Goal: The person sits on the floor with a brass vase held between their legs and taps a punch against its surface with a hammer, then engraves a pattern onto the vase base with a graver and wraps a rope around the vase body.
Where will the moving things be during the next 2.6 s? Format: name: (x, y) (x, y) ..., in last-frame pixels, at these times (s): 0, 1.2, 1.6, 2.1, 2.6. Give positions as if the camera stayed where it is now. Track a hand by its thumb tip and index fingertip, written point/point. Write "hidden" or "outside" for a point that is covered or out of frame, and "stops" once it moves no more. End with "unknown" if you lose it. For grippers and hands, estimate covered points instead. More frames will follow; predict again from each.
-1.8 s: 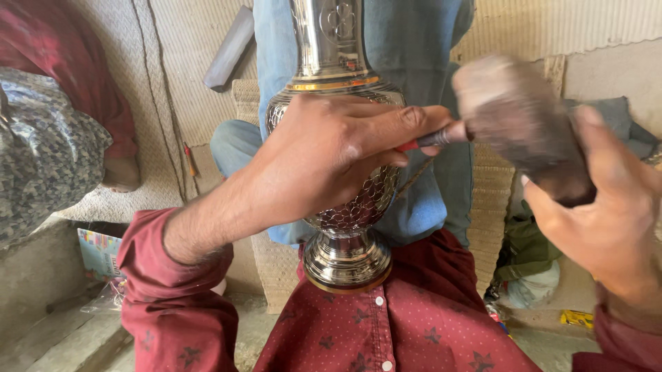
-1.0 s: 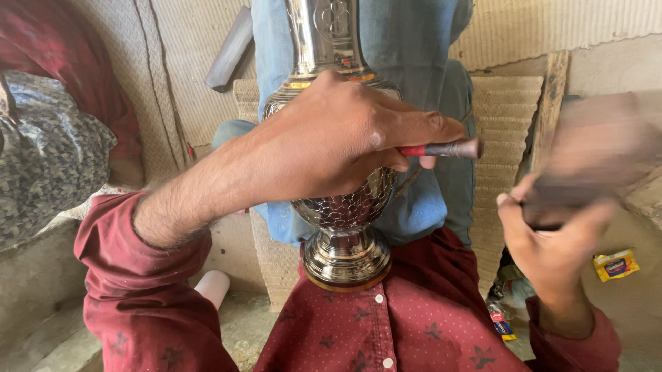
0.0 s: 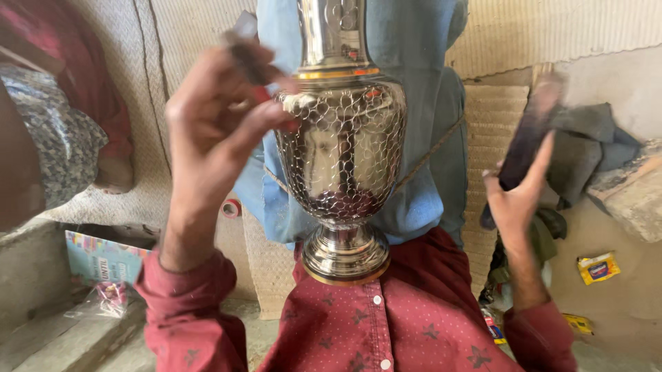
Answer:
dark wooden mallet: (525, 145) (479, 157) stops
red-taped engraving tool with dark handle: (254, 74) (269, 172) (266, 165) (283, 158) (282, 168)
knotted twisted rope: (419, 167) (419, 167) (419, 167) (365, 156) (370, 166)
left hand: (281, 105)/(270, 54) (283, 178)/(268, 154) (283, 175)/(272, 154) (315, 166)/(311, 144) (321, 190)/(311, 181)

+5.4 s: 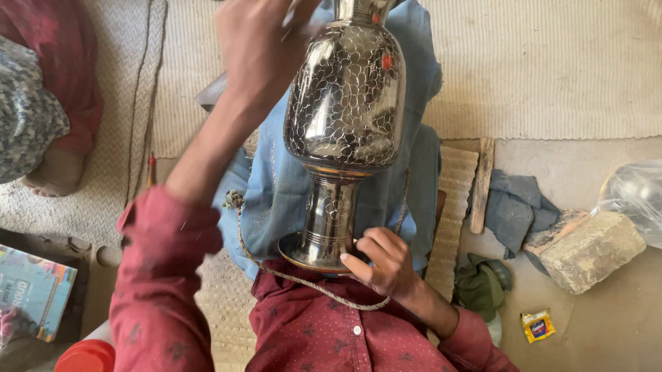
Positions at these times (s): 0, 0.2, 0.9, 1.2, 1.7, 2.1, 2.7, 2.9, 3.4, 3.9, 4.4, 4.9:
engraved shiny metal vase: (344, 114) (345, 112) (348, 104) (348, 109) (342, 119) (338, 122) (341, 126) (342, 126) (342, 126) (343, 127) stops
red-taped engraving tool with dark handle: hidden (238, 175) (389, 267) (410, 215) (394, 213) (390, 226) (390, 230) (390, 229) (392, 230) (391, 238) (389, 244) (391, 245)
knotted twisted rope: (321, 290) (244, 257) stops
left hand: (300, 29)/(293, 25) (276, 154)/(266, 149) (355, 285)/(367, 263) (330, 266)/(353, 254) (340, 283)/(365, 264) (332, 282)/(355, 269) (342, 286)/(353, 271) (342, 281)/(354, 269) (342, 279)/(356, 270) (345, 282)/(357, 272) (350, 283)/(357, 272) (352, 282)/(359, 273)
right hand: (336, 258)/(341, 252) (342, 271)/(343, 256) (402, 275)/(411, 231) (402, 220)/(433, 190) (375, 216)/(387, 206) (358, 223)/(368, 221) (360, 226)/(369, 223) (361, 227)/(370, 223) (362, 227)/(369, 226) (361, 232)/(368, 232) (354, 236)/(363, 238) (356, 237)/(365, 240)

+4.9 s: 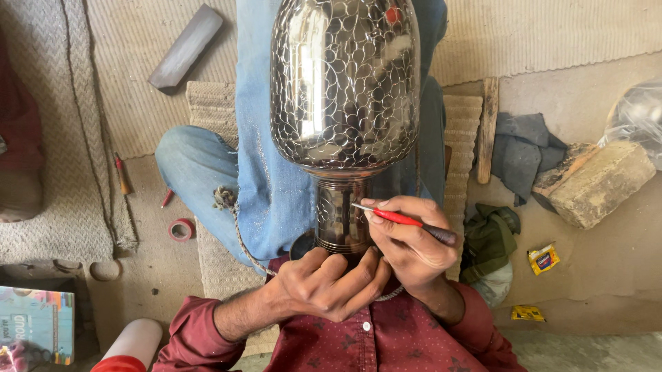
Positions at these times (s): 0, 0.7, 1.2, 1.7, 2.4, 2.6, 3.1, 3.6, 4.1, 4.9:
engraved shiny metal vase: (344, 100) (353, 97) (359, 97) (361, 97) (366, 99) stops
red-taped engraving tool with dark handle: (405, 220) (414, 234) (422, 236) (423, 247) (419, 260) (417, 262) (427, 215) (425, 218) (419, 224) (422, 223)
left hand: (371, 264)/(376, 254) (378, 280)/(372, 272) (386, 282)/(379, 273) (386, 283)/(380, 274) (391, 285)/(378, 275) (395, 286)/(379, 276) (395, 288)/(377, 276) (398, 288)/(380, 277) (400, 289)/(382, 278) (395, 280)/(387, 275)
right hand: (366, 216)/(379, 220) (376, 233)/(383, 233) (384, 230)/(393, 233) (382, 243)/(390, 243) (379, 265)/(380, 254) (385, 270)/(380, 258) (386, 208)/(394, 209) (388, 206)/(394, 208) (380, 216)/(385, 212) (388, 228)/(393, 220)

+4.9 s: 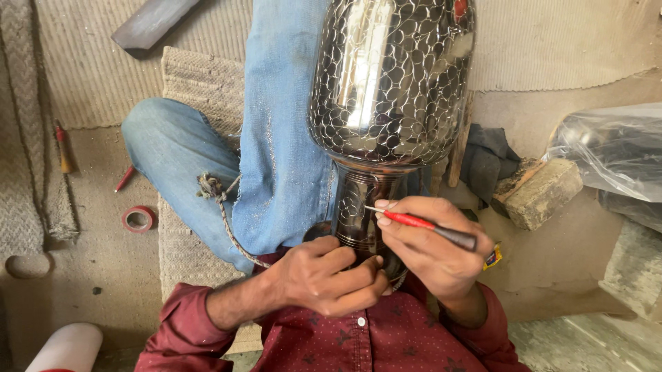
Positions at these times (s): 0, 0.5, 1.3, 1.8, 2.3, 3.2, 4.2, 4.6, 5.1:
engraved shiny metal vase: (388, 95) (362, 92) (342, 95) (340, 97) (343, 99) (351, 99) (363, 96) (375, 92) (384, 92)
red-taped engraving tool with dark handle: (419, 222) (437, 206) (402, 198) (401, 200) (405, 203) (407, 219) (413, 236) (418, 237) (422, 242)
left hand: (386, 276)/(380, 271) (377, 267)/(379, 257) (358, 269)/(362, 264) (353, 271)/(350, 271) (356, 270)/(353, 272) (359, 271)/(360, 272) (364, 271)/(367, 270) (368, 269)/(378, 268) (372, 268)/(383, 267)
right hand: (383, 226)/(392, 218) (413, 205)/(424, 210) (373, 196)/(383, 198) (369, 201)/(381, 202) (371, 202)/(382, 206) (369, 212)/(384, 217) (371, 231)/(382, 232) (378, 231)/(390, 233) (382, 235)/(393, 237)

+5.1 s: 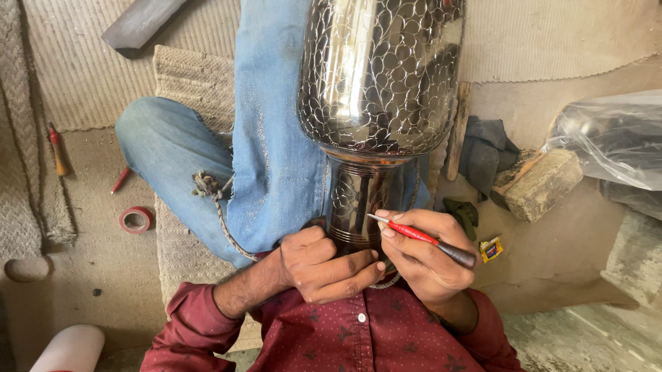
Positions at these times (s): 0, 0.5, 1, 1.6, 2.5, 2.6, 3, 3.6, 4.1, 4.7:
engraved shiny metal vase: (379, 85) (383, 84) (385, 82) (382, 88) (389, 89) (390, 91) (388, 91) (377, 83) (355, 87) (342, 78)
red-taped engraving tool with dark handle: (420, 236) (416, 249) (416, 237) (426, 210) (419, 222) (419, 223) (415, 226) (432, 232) (436, 212) (413, 193)
left hand: (370, 263)/(381, 262) (371, 266)/(372, 269) (370, 267)/(370, 273) (365, 271)/(369, 278) (376, 279)/(374, 279) (382, 300)/(374, 279) (376, 346)/(381, 292) outside (394, 283)/(397, 258) (350, 282)/(346, 262)
right hand: (379, 229)/(390, 231) (377, 254)/(380, 242) (378, 235)/(382, 232) (387, 201)/(398, 203) (376, 213)/(383, 207) (375, 214)/(384, 209) (374, 225)/(379, 214) (391, 215)/(402, 221) (398, 204)/(412, 210) (380, 194)/(392, 196)

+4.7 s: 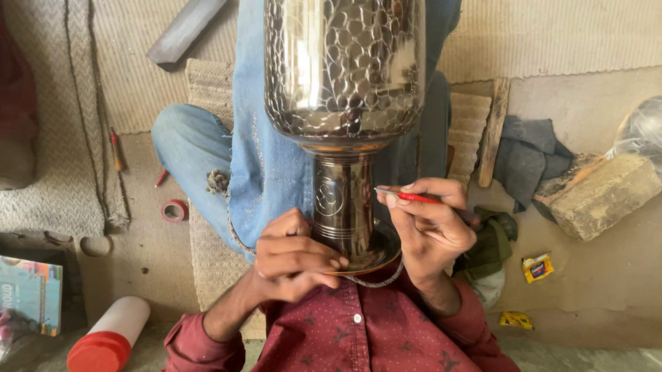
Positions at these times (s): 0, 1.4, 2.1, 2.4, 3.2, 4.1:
engraved shiny metal vase: (344, 81) (345, 89) (353, 90) (358, 90) (376, 88) (387, 84)
red-taped engraving tool with dark handle: (424, 199) (414, 199) (414, 214) (410, 224) (415, 241) (421, 253)
left hand: (346, 286)/(342, 266) (359, 267)/(356, 269) (362, 266)/(361, 269) (363, 268)/(364, 271) (374, 269)/(376, 269) (381, 269)/(383, 268)
right hand: (390, 199)/(400, 202) (373, 195)/(385, 197) (372, 204)/(386, 208) (369, 213)/(376, 215) (376, 237)/(380, 232) (383, 250)/(383, 241)

